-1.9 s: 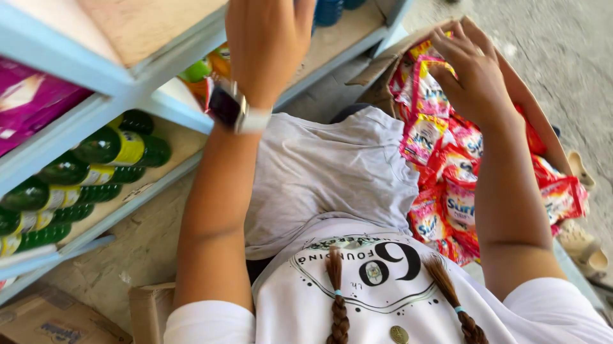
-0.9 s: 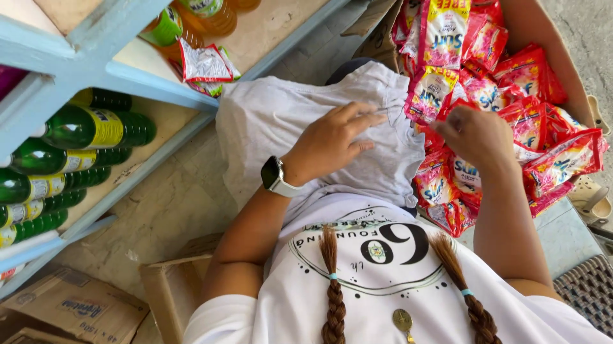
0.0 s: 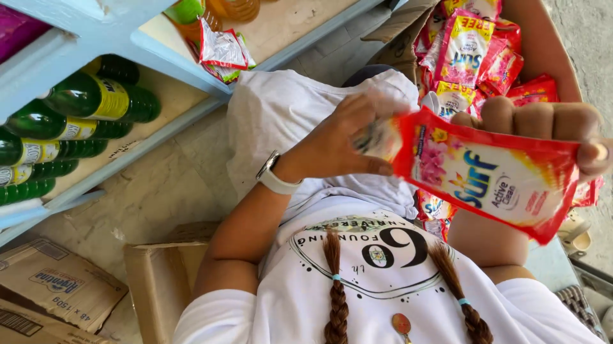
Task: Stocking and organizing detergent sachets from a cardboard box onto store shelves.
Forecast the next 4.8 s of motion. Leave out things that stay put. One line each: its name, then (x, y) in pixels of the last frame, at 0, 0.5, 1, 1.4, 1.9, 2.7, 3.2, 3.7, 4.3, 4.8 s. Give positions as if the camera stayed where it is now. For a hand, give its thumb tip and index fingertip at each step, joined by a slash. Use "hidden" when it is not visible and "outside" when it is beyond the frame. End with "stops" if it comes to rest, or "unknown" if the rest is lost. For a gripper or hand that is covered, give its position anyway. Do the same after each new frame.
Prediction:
red Surf detergent twin sachet: (469, 172) (352, 151) (363, 114) (353, 106) (377, 117) (348, 147) (366, 143) (349, 111) (336, 116) (337, 125)
left hand: (390, 170)/(398, 105) (352, 169)/(358, 126) (342, 165)/(345, 128) (312, 124)/(285, 98) (336, 129)/(316, 115) (346, 182)/(345, 126) (321, 127)/(347, 106) (308, 103)/(297, 55) (328, 106)/(318, 93) (323, 98)/(320, 83)
right hand: (581, 138)/(556, 149) (430, 111)/(412, 131) (397, 143)/(393, 99) (391, 119)/(408, 104) (400, 120)/(433, 109) (419, 145)/(425, 112) (416, 94)/(347, 104) (359, 121)/(353, 86) (352, 114)/(345, 89) (354, 116)/(351, 103)

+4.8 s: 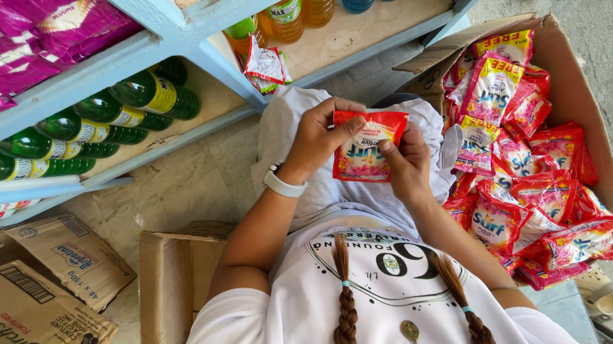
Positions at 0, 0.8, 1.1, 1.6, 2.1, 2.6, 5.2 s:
red Surf detergent twin sachet: (368, 146) (360, 142) (363, 136) (365, 124) (365, 116) (358, 167) outside
left hand: (361, 119)/(359, 105) (347, 105)/(347, 115) (357, 110)/(344, 83) (351, 130)/(360, 105) (356, 137)/(363, 89) (381, 146)/(390, 57) outside
right hand: (384, 140)/(384, 127) (388, 115)/(382, 110) (375, 123)/(373, 112) (372, 140)/(387, 97) (379, 136)/(411, 84) (366, 180)/(357, 155) unknown

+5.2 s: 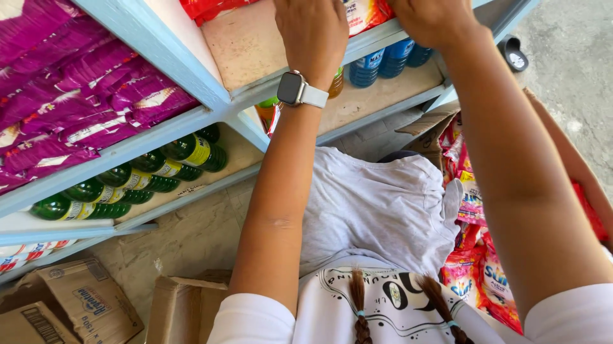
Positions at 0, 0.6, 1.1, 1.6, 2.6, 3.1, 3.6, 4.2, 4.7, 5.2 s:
red Surf detergent twin sachet: (364, 14) (379, 20) hidden hidden hidden hidden hidden hidden hidden hidden
red Surf detergent twin sachet: (496, 279) (496, 279) (496, 279) (500, 273) (397, 226) (396, 221) (400, 232) (388, 226) (389, 237) (391, 237)
left hand: outside (378, 8)/outside (380, 72)/(352, 37) (394, 208)/(397, 188) (370, 237)/(366, 228) (389, 237)/(390, 219) (390, 227)/(377, 215) (384, 213)/(382, 198) (387, 226)/(374, 206) (393, 243)/(398, 206)

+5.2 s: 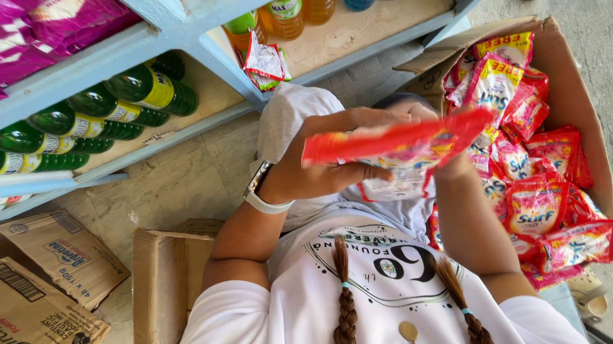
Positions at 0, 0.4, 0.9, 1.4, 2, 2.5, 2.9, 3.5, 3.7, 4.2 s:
red Surf detergent twin sachet: (397, 151) (385, 157) (361, 116) (370, 94) (362, 159) (359, 141) (358, 134) (365, 134) (371, 124) (349, 130)
left hand: (392, 180)/(399, 135) (373, 147)/(401, 139) (350, 117)/(345, 99) (368, 142)/(354, 112) (351, 128)/(339, 101) (342, 135)/(344, 116) (368, 158)/(347, 109) (362, 139)/(341, 100) (372, 142)/(349, 96) (352, 144)/(343, 105)
right hand: (483, 110)/(390, 111) (441, 159)/(383, 137) (384, 167)/(361, 159) (389, 132)/(372, 135) (405, 162)/(369, 134) (380, 146)/(372, 116) (376, 138)/(361, 122) (382, 133)/(376, 116) (390, 119)/(387, 105) (366, 142)/(365, 109)

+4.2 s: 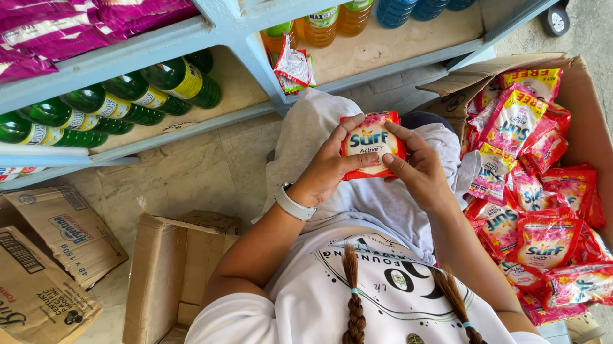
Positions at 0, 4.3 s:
red Surf detergent twin sachet: (371, 144) outside
left hand: (373, 158)/(367, 120) outside

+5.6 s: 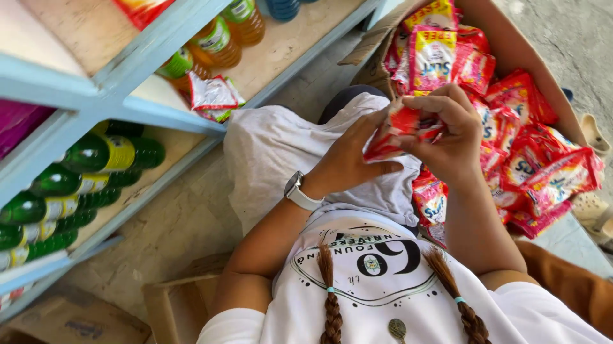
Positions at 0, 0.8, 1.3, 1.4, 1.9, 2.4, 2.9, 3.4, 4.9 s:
red Surf detergent twin sachet: (402, 129) (327, 124) (335, 138) (338, 135) (329, 143) (338, 122) (322, 160) (318, 129) (294, 150)
left hand: (397, 166)/(393, 112) (312, 128)/(323, 119) (318, 147)/(324, 126) (320, 147)/(329, 128) (315, 153)/(323, 133) (332, 161)/(323, 134) (296, 153)/(315, 137) (307, 135)/(299, 113) (279, 110)/(276, 110)
right hand: (397, 137)/(412, 102) (351, 151)/(353, 117) (369, 128)/(370, 127) (376, 125)/(376, 121) (350, 136)/(349, 108) (383, 115)/(336, 81) (352, 129)/(320, 132) (330, 133)/(328, 109) (319, 163)/(288, 146)

